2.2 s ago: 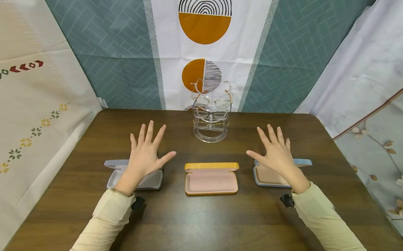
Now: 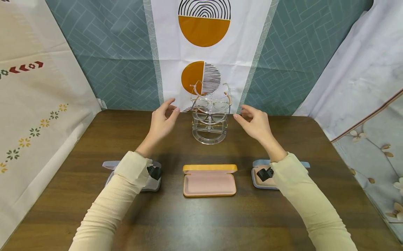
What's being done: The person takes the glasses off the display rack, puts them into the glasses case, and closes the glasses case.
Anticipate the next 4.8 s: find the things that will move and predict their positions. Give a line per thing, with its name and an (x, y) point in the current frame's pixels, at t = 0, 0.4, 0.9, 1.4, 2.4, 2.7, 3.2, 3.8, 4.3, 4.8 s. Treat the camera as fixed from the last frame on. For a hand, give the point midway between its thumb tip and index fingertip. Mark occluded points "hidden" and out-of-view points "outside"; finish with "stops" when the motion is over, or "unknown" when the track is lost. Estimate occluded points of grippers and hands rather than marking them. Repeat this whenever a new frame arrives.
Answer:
gold wire-frame glasses: (211, 102) (211, 102) (211, 102) (211, 102) (211, 102) (211, 101) (211, 102) (211, 106) (211, 111) (211, 115)
left hand: (175, 103) (177, 99) (182, 97) (185, 94) (190, 94) (190, 94) (190, 95) (189, 98) (188, 102) (187, 105)
right hand: (236, 110) (233, 105) (232, 101) (230, 99) (229, 98) (229, 97) (230, 98) (233, 101) (233, 103) (233, 106)

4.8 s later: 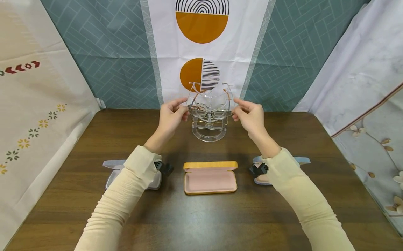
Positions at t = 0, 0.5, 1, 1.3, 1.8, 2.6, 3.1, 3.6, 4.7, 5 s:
gold wire-frame glasses: (210, 112) (210, 117) (211, 123) (211, 126) (210, 132) (209, 142) (208, 146) stops
left hand: (186, 103) (185, 108) (184, 114) (184, 117) (184, 124) (182, 134) (181, 138) (182, 141) (184, 146) (184, 146)
right hand: (233, 104) (233, 108) (235, 114) (235, 118) (235, 123) (233, 134) (231, 137) stops

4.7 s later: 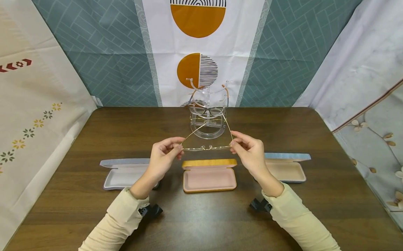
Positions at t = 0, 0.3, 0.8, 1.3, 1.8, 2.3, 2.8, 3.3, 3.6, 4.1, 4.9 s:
right hand: (230, 138) (230, 137) (230, 138) (230, 138) (230, 138) (229, 139) (229, 139) (228, 141) (228, 142) (228, 143) (227, 145)

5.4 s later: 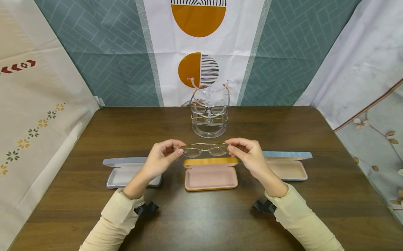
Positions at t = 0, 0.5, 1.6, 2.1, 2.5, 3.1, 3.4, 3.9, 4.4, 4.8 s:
gold wire-frame glasses: (205, 150) (202, 153) (186, 161) (179, 164) (172, 166) (162, 169) (156, 170) (148, 172) (141, 174) (137, 176)
left hand: (182, 149) (178, 150) (162, 158) (154, 162) (147, 163) (136, 165) (131, 167) (122, 170) (116, 173) (113, 174)
right hand: (226, 145) (222, 149) (207, 158) (199, 163) (192, 165) (182, 168) (177, 169) (168, 171) (160, 172) (156, 173)

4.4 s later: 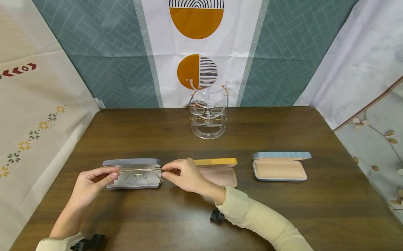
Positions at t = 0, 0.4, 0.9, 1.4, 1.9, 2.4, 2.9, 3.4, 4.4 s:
gold wire-frame glasses: (140, 175) (136, 177) (133, 177) (132, 176) (133, 176) (134, 176) stops
left hand: (116, 174) (113, 175) (111, 175) (111, 175) (111, 175) (112, 174) (112, 174) (114, 174) (102, 174)
right hand: (159, 173) (155, 174) (151, 173) (150, 173) (150, 173) (152, 174) (151, 175) (151, 177) (155, 171)

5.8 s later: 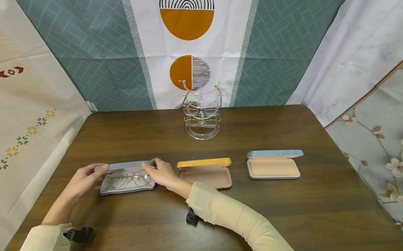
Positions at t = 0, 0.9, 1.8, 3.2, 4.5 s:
left hand: (105, 166) (103, 170) (105, 181) (103, 179) (110, 166)
right hand: (143, 164) (142, 167) (144, 177) (145, 178) (153, 168)

